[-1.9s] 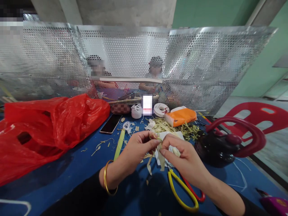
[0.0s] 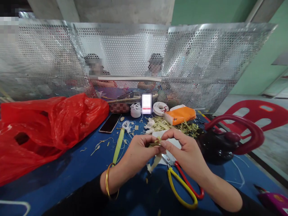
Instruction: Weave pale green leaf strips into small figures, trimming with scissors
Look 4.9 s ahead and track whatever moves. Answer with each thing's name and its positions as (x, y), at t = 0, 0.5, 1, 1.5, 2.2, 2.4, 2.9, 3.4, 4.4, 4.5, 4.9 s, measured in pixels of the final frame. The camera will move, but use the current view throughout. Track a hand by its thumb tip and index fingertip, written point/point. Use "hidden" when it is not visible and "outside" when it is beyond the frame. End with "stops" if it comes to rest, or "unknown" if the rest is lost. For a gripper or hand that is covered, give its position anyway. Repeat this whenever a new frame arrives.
left hand: (168, 149)/(164, 151) (167, 149)/(164, 149) (165, 140)/(162, 148) (164, 138)/(162, 146) (166, 143)/(164, 147) (161, 138)/(163, 146) (165, 143)/(161, 144) (157, 135)/(157, 135) (161, 140)/(160, 142) (161, 141)/(158, 140) (156, 133)/(151, 129)
right hand: (162, 140)/(164, 142) (164, 136)/(168, 142) (165, 135)/(160, 131) (165, 138)/(165, 142) (165, 137)/(165, 143) (165, 136)/(164, 137) (164, 139)/(162, 136) (163, 139)/(163, 142) (159, 139)/(154, 132) (157, 142)/(153, 138) (162, 135)/(163, 139)

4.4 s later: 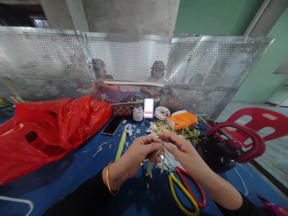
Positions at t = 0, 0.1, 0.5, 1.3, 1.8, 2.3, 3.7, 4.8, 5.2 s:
pale green woven leaf strip: (161, 147) (160, 148) (160, 147) (161, 145) (163, 149) (159, 149) (155, 153) (161, 146) (158, 146)
left hand: (164, 144)/(163, 146) (164, 145)/(161, 144) (159, 136)/(153, 133) (165, 150)/(165, 140) (166, 149)/(169, 150) (164, 146)/(161, 151) (156, 136)/(159, 139) (161, 141)/(159, 149) (156, 138)/(155, 143)
right hand: (162, 143)/(157, 136) (160, 145)/(156, 142) (164, 139)/(166, 143) (163, 144)/(163, 148) (167, 144)/(165, 142) (164, 151)/(161, 152) (162, 162)/(155, 163) (166, 142)/(167, 147) (168, 146)/(164, 148)

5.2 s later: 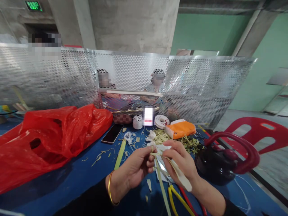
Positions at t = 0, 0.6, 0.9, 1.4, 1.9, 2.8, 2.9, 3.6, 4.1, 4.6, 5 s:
pale green woven leaf strip: (158, 155) (155, 158) (155, 154) (154, 152) (155, 156) (162, 156) (163, 156) (160, 153) (162, 155) (165, 158) (163, 154)
left hand: (156, 147)/(155, 151) (151, 145)/(154, 148) (152, 146)/(154, 149) (152, 146)/(153, 149) (156, 148)/(155, 152) (162, 152)/(161, 161) (162, 153)/(162, 160) (162, 153)/(161, 156) (164, 158)/(162, 161) (166, 165)/(165, 168) (164, 160)/(162, 162)
right hand: (167, 155)/(163, 158) (161, 170)/(154, 168) (162, 161)/(159, 159) (170, 173)/(157, 151) (163, 161)/(156, 161) (163, 150)/(168, 159) (162, 150)/(168, 159) (164, 153)/(161, 152) (166, 158)/(167, 161) (172, 147)/(169, 146) (169, 148)/(165, 150)

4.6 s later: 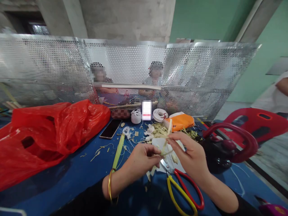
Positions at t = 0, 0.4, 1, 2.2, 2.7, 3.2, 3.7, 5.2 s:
pale green woven leaf strip: (162, 151) (161, 147) (158, 147) (161, 150) (159, 154) (159, 153) (158, 155) (157, 162)
left hand: (164, 157)/(163, 161) (162, 153)/(160, 155) (162, 155)/(163, 157) (164, 155)/(160, 158) (166, 158)/(162, 161) (163, 158)/(161, 161) (163, 161)/(163, 162) (162, 169)/(161, 172)
right hand: (170, 140)/(166, 140) (167, 142)/(163, 143) (165, 145)/(157, 145) (166, 144)/(163, 148) (162, 148)/(162, 151) (163, 148)/(160, 149) (161, 150)/(161, 155) (160, 155)/(157, 163)

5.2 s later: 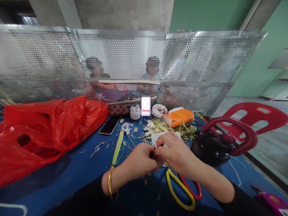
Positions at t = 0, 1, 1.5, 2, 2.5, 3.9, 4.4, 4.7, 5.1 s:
pale green woven leaf strip: (156, 157) (166, 155) (163, 152) (163, 153) (159, 146) (150, 137) (148, 138) (148, 138) (153, 141)
left hand: (161, 163)/(159, 166) (171, 167)/(167, 169) (169, 159)/(166, 165) (171, 160)/(168, 165) (164, 145)/(162, 156) (157, 136)/(160, 134) (154, 131)/(155, 130) (153, 132)/(155, 133) (154, 132)/(162, 136)
right hand: (159, 150)/(156, 158) (177, 129)/(178, 131) (171, 137)/(166, 132) (161, 137)/(163, 142) (164, 132)/(161, 139) (152, 151)/(150, 154) (157, 158)/(162, 166) (157, 167)/(159, 175) (160, 141)/(159, 138)

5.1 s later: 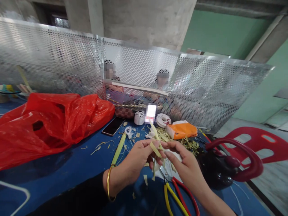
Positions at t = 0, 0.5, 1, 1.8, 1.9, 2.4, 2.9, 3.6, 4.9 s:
pale green woven leaf strip: (158, 149) (159, 152) (166, 157) (161, 157) (161, 157) (163, 156) (162, 156) (163, 154) (162, 150)
left hand: (162, 141)/(168, 146) (164, 142)/(165, 155) (171, 152)/(170, 171) (168, 156)/(162, 163) (167, 156)/(162, 162) (168, 161)/(167, 166) (167, 156)/(166, 161) (167, 158)/(166, 165) (166, 146)/(168, 155)
right hand: (166, 150)/(164, 147) (165, 150)/(160, 146) (169, 148)/(168, 154) (170, 145)/(165, 146) (169, 145)/(165, 146) (163, 150)/(165, 157) (169, 153)/(170, 150) (165, 175)/(168, 181) (163, 154)/(166, 149)

